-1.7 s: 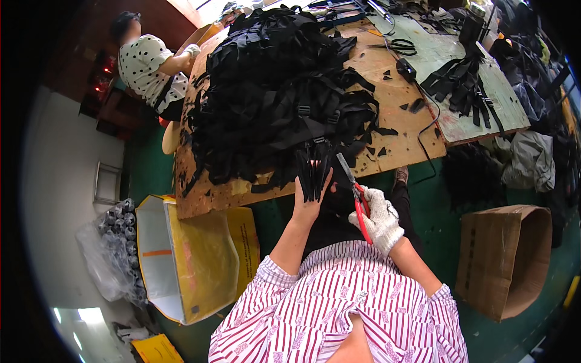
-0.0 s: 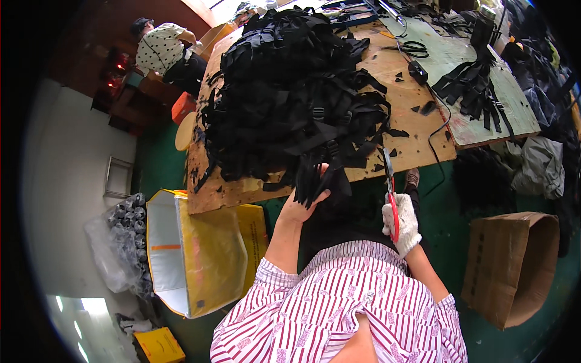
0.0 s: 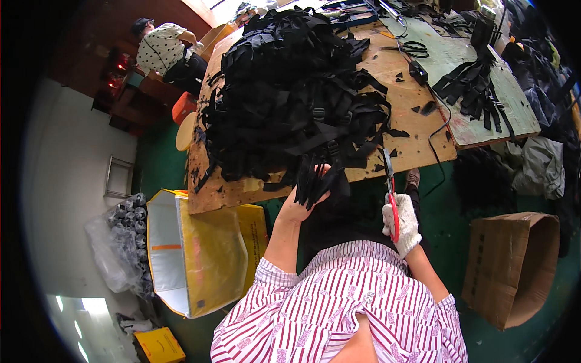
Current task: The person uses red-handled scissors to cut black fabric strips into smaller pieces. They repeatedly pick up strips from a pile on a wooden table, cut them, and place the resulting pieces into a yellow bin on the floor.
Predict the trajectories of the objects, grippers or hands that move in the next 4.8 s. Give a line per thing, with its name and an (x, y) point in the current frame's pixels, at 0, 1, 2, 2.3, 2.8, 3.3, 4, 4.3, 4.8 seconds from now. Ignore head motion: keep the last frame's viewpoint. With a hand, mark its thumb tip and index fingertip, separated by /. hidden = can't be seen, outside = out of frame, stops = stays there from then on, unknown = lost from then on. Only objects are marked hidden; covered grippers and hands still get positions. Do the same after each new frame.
red-handled scissors: (391, 192) (391, 199) (361, 188) (366, 185) (363, 187) (362, 188) (368, 186) (397, 183) (417, 191)
thick bundle of black straps: (311, 178) (307, 137) (308, 164) (307, 160) (319, 162) (322, 167) (325, 171) (319, 174) (270, 82)
left hand: (327, 186)/(327, 169) (307, 137)/(301, 132) (324, 175)/(322, 171) (330, 170)/(327, 161) (343, 172)/(338, 170) (342, 176)/(337, 174) (342, 179)/(341, 179) (319, 162)/(330, 169) (271, 58)/(270, 50)
right hand: (383, 207)/(389, 200) (383, 212)/(389, 204) (357, 213)/(371, 189) (358, 212)/(374, 190) (356, 211)/(374, 184) (356, 213)/(372, 187) (360, 205)/(372, 191) (385, 198)/(393, 189) (407, 203)/(412, 198)

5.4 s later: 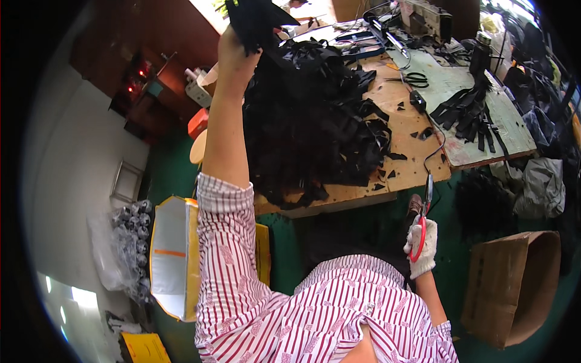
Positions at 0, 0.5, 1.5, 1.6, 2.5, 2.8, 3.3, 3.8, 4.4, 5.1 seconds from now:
red-handled scissors: (424, 215) (446, 226) (458, 232) (460, 234) (464, 242) (466, 242) (468, 236) (441, 217) (407, 224) (385, 210)
thick bundle of black straps: (268, 50) (280, 59) (371, 85) (407, 74) (472, 120) (473, 123) (476, 111) stops
thin bunch of black straps: hidden hidden hidden hidden hidden hidden hidden hidden (276, 183) (243, 171)
left hand: (265, 27)/(263, 22) (253, 1)/(264, 6) outside outside (491, 88)/(480, 64) (493, 94)/(490, 75) (480, 138)/(486, 127) (284, 175)/(287, 173) (269, 173)/(266, 165) (232, 161)/(239, 163)
right hand: (416, 225)/(420, 221) (439, 231)/(440, 227) (453, 235)/(452, 231) (456, 237)/(455, 235) (459, 241)/(459, 242) (461, 241)/(461, 241) (461, 236)/(461, 233) (429, 229)/(434, 219) (396, 240)/(404, 232) (376, 228)/(384, 213)

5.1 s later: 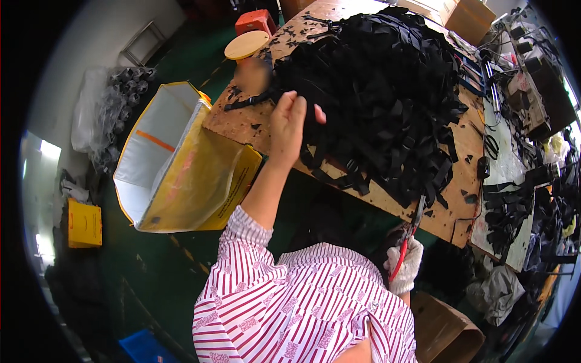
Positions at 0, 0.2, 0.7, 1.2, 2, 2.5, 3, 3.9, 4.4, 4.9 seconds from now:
red-handled scissors: (408, 238) (397, 226) (381, 219) (384, 218) (406, 218) (392, 216) (390, 221) (385, 181) (392, 175) (408, 178)
thin bunch of black straps: (310, 118) (358, 168) (370, 185) (373, 187) (292, 78) (284, 148) (263, 151) (323, 181) (359, 202) (338, 194)
left hand: (305, 99)/(311, 105) (350, 154)/(351, 159) (368, 182)/(369, 188) (374, 188)/(373, 194) (281, 71)/(277, 75) (282, 149)/(281, 141) (260, 152)/(272, 156) (327, 178)/(334, 168) (357, 228)/(365, 225) (352, 204)/(360, 200)
right hand: (391, 249)/(404, 239) (378, 246)/(397, 231) (366, 244)/(391, 219) (368, 240)/(386, 224) (392, 230)/(398, 224) (382, 233)/(389, 225) (380, 235)/(387, 226) (361, 200)/(371, 194) (373, 191)/(381, 180) (385, 199)/(398, 184)

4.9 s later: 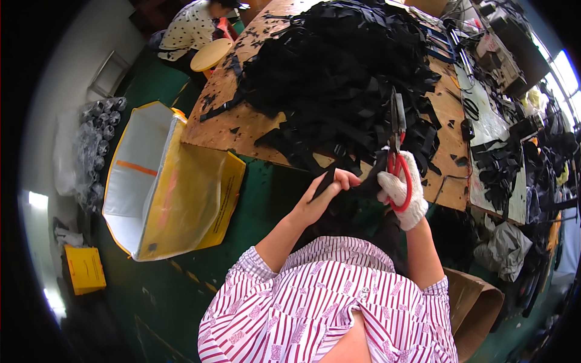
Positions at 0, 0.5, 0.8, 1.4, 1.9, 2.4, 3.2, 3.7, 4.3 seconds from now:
red-handled scissors: (397, 151) (375, 155) (382, 176) (370, 195) (367, 195) (366, 193) (384, 192) (380, 197) (374, 157)
thin bunch of black straps: (329, 180) (342, 178) (327, 167) (336, 168) (336, 170) (335, 176) (206, 153) (254, 137) (317, 174)
left hand: (345, 187)/(353, 182) (356, 183)/(363, 177) (345, 171)/(344, 171) (349, 173)/(347, 178) (348, 178)/(345, 181) (347, 182)/(344, 184) (212, 134)/(224, 129) (253, 137)/(248, 132) (329, 175)/(328, 168)
right hand: (377, 176)/(387, 159) (362, 179)/(379, 162) (368, 202)/(386, 181) (362, 222)/(382, 196) (358, 219)/(377, 199) (358, 215)/(371, 201) (374, 207)/(382, 200) (372, 212)/(380, 204) (361, 186)/(378, 164)

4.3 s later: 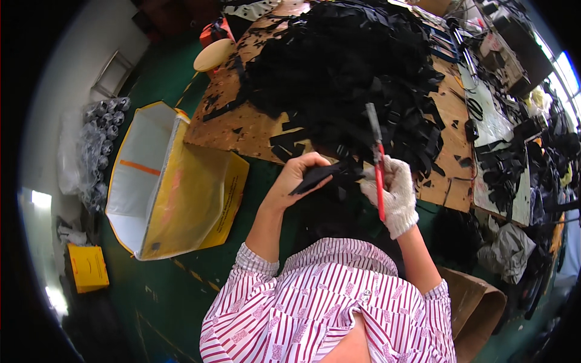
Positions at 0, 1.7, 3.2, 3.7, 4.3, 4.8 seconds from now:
red-handled scissors: (378, 158) (370, 204) (386, 199) (385, 202) stops
thin bunch of black straps: (320, 175) (332, 181) (206, 173) (282, 143) (300, 153) (303, 165)
left hand: (331, 176)/(331, 169) (353, 181)/(350, 182) (216, 152)/(205, 151) (281, 145)/(279, 135) (302, 161)/(294, 145) (294, 167)/(300, 151)
right hand: (364, 187)/(381, 165) (360, 229)/(379, 210) (377, 214)/(384, 205) (380, 216)/(385, 207) (372, 220)/(383, 208) (372, 222)/(383, 212)

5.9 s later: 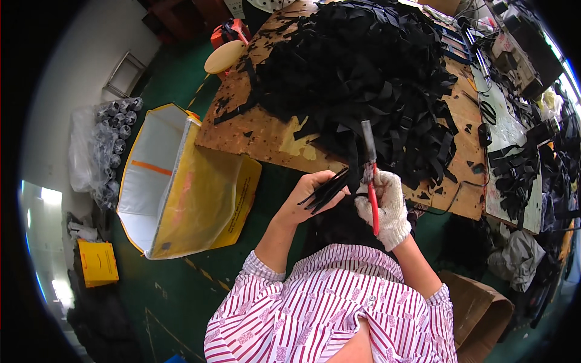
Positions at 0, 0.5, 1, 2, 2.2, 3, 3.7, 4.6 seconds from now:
red-handled scissors: (370, 173) (391, 176) (379, 209) (373, 204) (392, 192) (412, 199) (415, 195) (426, 173)
thin bunch of black straps: (329, 189) (330, 182) (328, 179) (341, 195) (351, 208) (225, 129) (307, 131) (343, 169)
left hand: (342, 197)/(345, 188) (349, 178)/(355, 183) (348, 174)/(350, 175) (356, 189)/(353, 196) (356, 207)/(357, 203) (211, 103)/(222, 105) (319, 117)/(315, 111) (366, 181)/(374, 170)
right hand: (359, 201)/(374, 176) (373, 198)/(388, 182) (370, 235)/(392, 210) (363, 230)/(382, 210) (380, 214)/(394, 198) (399, 211)/(405, 203) (402, 210)/(405, 205) (399, 186)/(405, 176)

